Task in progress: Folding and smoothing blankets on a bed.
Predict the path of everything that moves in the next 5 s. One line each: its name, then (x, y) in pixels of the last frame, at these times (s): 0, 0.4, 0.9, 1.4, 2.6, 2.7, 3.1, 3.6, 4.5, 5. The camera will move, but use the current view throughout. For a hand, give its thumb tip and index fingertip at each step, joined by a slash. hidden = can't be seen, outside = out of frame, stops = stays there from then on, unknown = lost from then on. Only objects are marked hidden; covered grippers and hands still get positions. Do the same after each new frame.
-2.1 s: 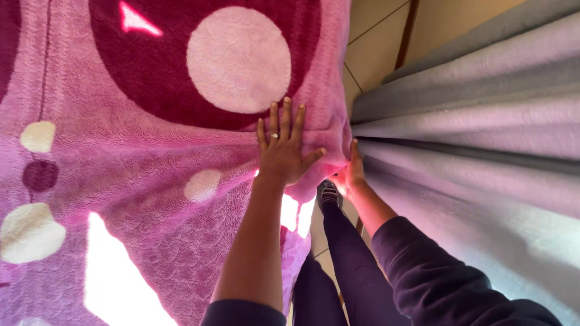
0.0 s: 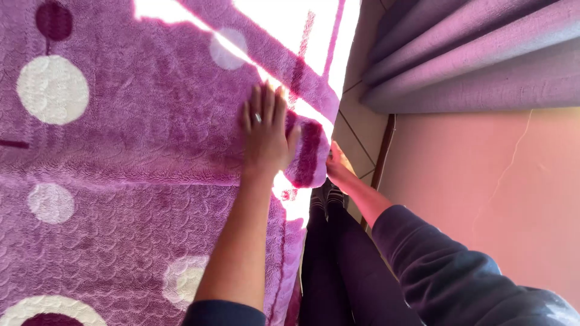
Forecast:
purple blanket with circle pattern: (163, 158) (161, 166) (159, 228) (161, 294) (158, 296) (158, 267) (154, 298) outside outside outside
left hand: (296, 120)/(280, 84) (271, 176)/(274, 157) (261, 275)/(232, 242) (260, 280)/(259, 278) (262, 322)/(266, 308) outside/(257, 317) outside outside outside outside
right hand: (316, 155)/(321, 134) (341, 157)/(328, 158) (318, 208)/(313, 213) (336, 231)/(320, 229) (327, 250)/(327, 254) (330, 252)/(329, 254) (289, 314)/(281, 300) outside outside outside

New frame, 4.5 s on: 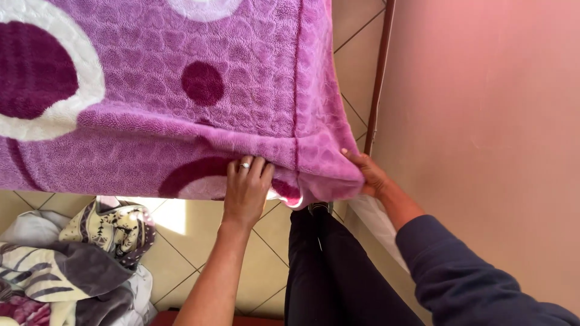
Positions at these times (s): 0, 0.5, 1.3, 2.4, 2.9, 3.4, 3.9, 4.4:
purple blanket with circle pattern: (177, 100) (168, 125) (147, 147) (35, 226) outside (10, 164) outside outside
left hand: (267, 183)/(268, 162) (260, 209)/(263, 203) (268, 192)/(267, 190) (128, 178)/(138, 181) (144, 207)/(147, 207) (30, 174)/(41, 177) (27, 187)/(27, 190) outside
right hand: (345, 152)/(333, 155) (337, 158)/(336, 162) (309, 176)/(311, 145) (147, 214)/(124, 197) (157, 219)/(138, 171) (80, 191)/(61, 159) outside outside

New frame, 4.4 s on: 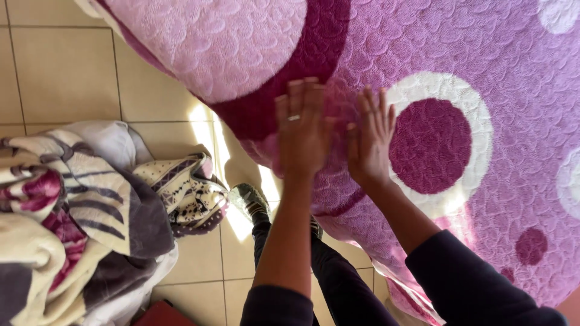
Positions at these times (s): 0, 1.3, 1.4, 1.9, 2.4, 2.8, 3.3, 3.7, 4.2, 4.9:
grey and cream floral blanket: (86, 222) (86, 222) (86, 222) (86, 222) (86, 222) (86, 222) (86, 222) (86, 222) (72, 247) (95, 226)
right hand: (356, 124)/(363, 95) outside unknown

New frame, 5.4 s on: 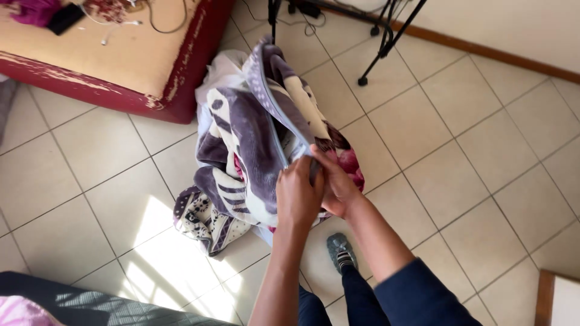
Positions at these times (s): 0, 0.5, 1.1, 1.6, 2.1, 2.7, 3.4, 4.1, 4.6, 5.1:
grey and cream floral blanket: (267, 149) (280, 170) (298, 184) (279, 224) (275, 218) (285, 198) (258, 207) (273, 199) (264, 196) (271, 210)
left hand: (316, 168)/(308, 168) (266, 228)/(254, 227) (260, 222)/(258, 219) (339, 239)/(326, 218) (334, 244)/(326, 225) (245, 216)/(237, 218) (281, 223)/(271, 194) (248, 233)/(255, 232) (250, 223)/(265, 210) (211, 237)/(224, 222)
right hand: (318, 152)/(302, 160) (324, 187)/(304, 157) (380, 158)/(360, 130) (327, 254)/(299, 179) (327, 219)/(317, 201) (342, 252)/(313, 219) (269, 210)/(278, 181) (333, 185)/(317, 174) (274, 220)/(265, 204) (316, 161)/(306, 169)

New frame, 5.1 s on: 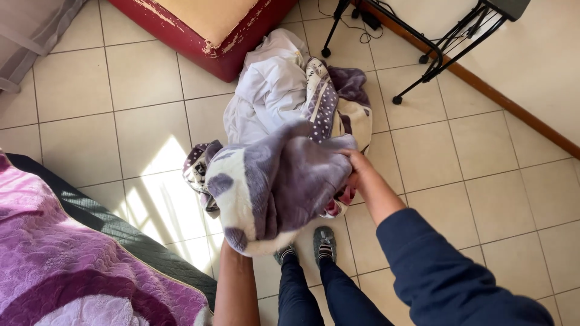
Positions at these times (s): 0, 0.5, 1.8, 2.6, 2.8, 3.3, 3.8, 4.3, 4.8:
grey and cream floral blanket: (285, 177) (296, 156) (323, 133) (304, 159) (286, 151) (274, 155) (261, 177) (268, 197) (187, 244)
left hand: (239, 169)/(251, 163) (284, 130)/(255, 117) (292, 109)/(277, 101) (282, 170)/(310, 126) (215, 157)/(210, 118) (240, 158)/(251, 160) (244, 188)/(234, 180) (237, 248)/(181, 211) outside
right hand: (344, 142)/(330, 149) (307, 175)/(302, 154) (316, 156)/(303, 139) (344, 129)/(336, 134) (352, 118)/(348, 112) (258, 198)/(240, 194) (285, 138)/(274, 161) (258, 167)/(256, 156) (33, 313)/outside

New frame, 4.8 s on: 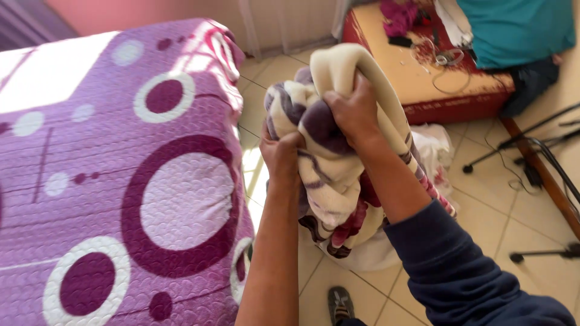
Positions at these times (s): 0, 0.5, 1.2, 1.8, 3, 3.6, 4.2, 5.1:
grey and cream floral blanket: (340, 149) outside (79, 223) (79, 223) (137, 200) (83, 151) (125, 211) (125, 211)
left hand: (300, 136)/(287, 104) outside (18, 295)/(14, 286) (181, 260)/(181, 264) (176, 183)/(180, 179) outside (73, 260)/(76, 252) (195, 160)/(196, 157)
right hand: (327, 91)/(333, 68) outside (26, 262)/(33, 252) (202, 239)/(202, 235) (241, 143)/(235, 141) outside/(17, 108) (142, 237)/(151, 229) (228, 152)/(227, 150)

